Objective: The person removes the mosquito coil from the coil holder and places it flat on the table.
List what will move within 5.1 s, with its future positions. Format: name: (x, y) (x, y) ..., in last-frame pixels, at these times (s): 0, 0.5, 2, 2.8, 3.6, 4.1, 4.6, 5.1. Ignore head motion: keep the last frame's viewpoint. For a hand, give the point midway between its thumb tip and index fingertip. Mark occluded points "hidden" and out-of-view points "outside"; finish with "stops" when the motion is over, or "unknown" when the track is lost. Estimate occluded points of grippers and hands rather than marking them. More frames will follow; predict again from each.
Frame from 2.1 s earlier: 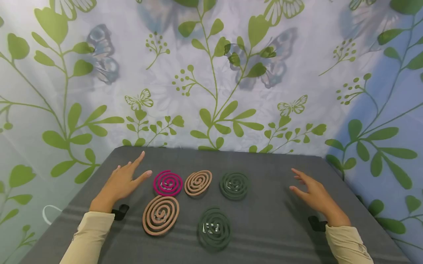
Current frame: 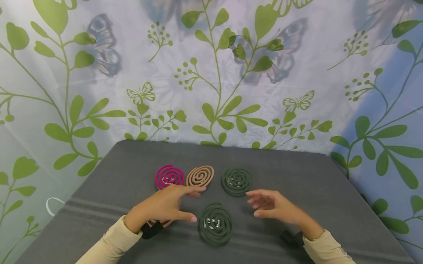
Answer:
dark green mosquito coil: (215, 224) (215, 224) (216, 222) (220, 209) (233, 202) (244, 195) (257, 188) (269, 185)
left hand: (204, 204) (209, 210) (207, 219) (211, 206) (223, 199) (237, 193) (251, 188) (263, 186)
right hand: (254, 203) (244, 209) (233, 221) (235, 210) (247, 201) (259, 194) (272, 188) (284, 184)

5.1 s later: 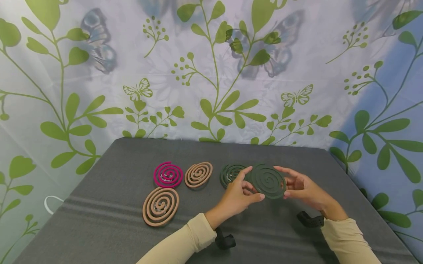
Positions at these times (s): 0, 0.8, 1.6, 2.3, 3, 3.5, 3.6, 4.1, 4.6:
dark green mosquito coil: (268, 180) (279, 175) (276, 180) (273, 182) stops
left hand: (261, 182) (272, 176) (271, 182) (269, 185) (269, 187) (272, 186) (274, 186) (279, 183) (277, 179)
right hand: (282, 180) (290, 177) (291, 183) (289, 186) (289, 186) (288, 184) (289, 183) (288, 179) (287, 175)

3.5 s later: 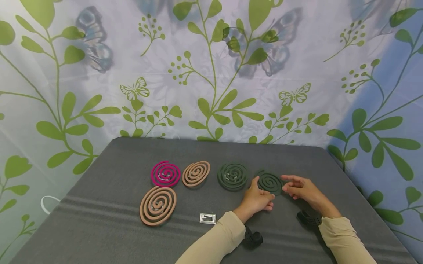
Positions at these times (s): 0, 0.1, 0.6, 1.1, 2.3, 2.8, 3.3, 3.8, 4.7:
left hand: (270, 185) (272, 185) (276, 182) (274, 178) (253, 181) (232, 185) (213, 189) (193, 190) (161, 188)
right hand: (286, 183) (286, 182) (286, 178) (284, 174) (264, 181) (252, 188) (237, 193) (228, 196) (209, 198)

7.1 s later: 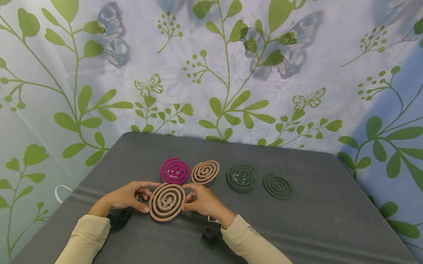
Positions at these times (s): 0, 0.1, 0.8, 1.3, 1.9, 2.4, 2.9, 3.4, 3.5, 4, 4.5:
tan mosquito coil: (167, 202) (167, 201) (168, 198) (173, 194) (183, 189) (194, 187) (206, 184) (218, 184) (220, 184) (231, 183) (241, 182)
left hand: (157, 198) (157, 198) (158, 194) (163, 189) (173, 186) (184, 184) (195, 182) (206, 180) (208, 181) (219, 180) (229, 179)
right hand: (184, 199) (183, 199) (185, 195) (191, 189) (202, 183) (212, 182) (223, 182) (234, 182) (236, 182) (246, 182) (258, 181)

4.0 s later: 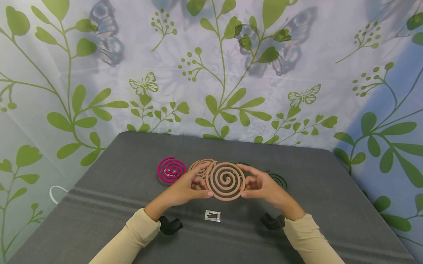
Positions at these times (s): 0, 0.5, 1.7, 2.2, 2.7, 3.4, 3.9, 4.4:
tan mosquito coil: (226, 181) (237, 180) (269, 181) (279, 182) (289, 184) (300, 185) (305, 187) (308, 188)
left hand: (214, 178) (225, 177) (257, 180) (270, 183) (279, 184) (290, 185) (294, 186) (297, 187)
right hand: (242, 179) (253, 179) (283, 178) (294, 179) (304, 182) (315, 185) (321, 189) (324, 192)

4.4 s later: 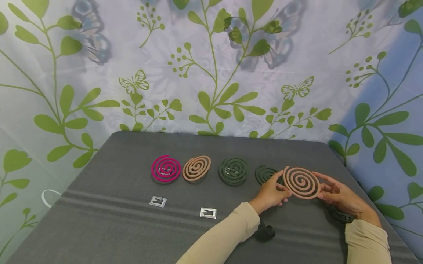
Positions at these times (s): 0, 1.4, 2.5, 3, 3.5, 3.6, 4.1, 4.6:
left hand: (292, 182) (294, 185) (296, 183) (298, 180) (299, 177) (298, 177) (282, 175) (264, 171)
right hand: (318, 185) (322, 183) (324, 180) (323, 176) (313, 167) (311, 167) (301, 162) (288, 163)

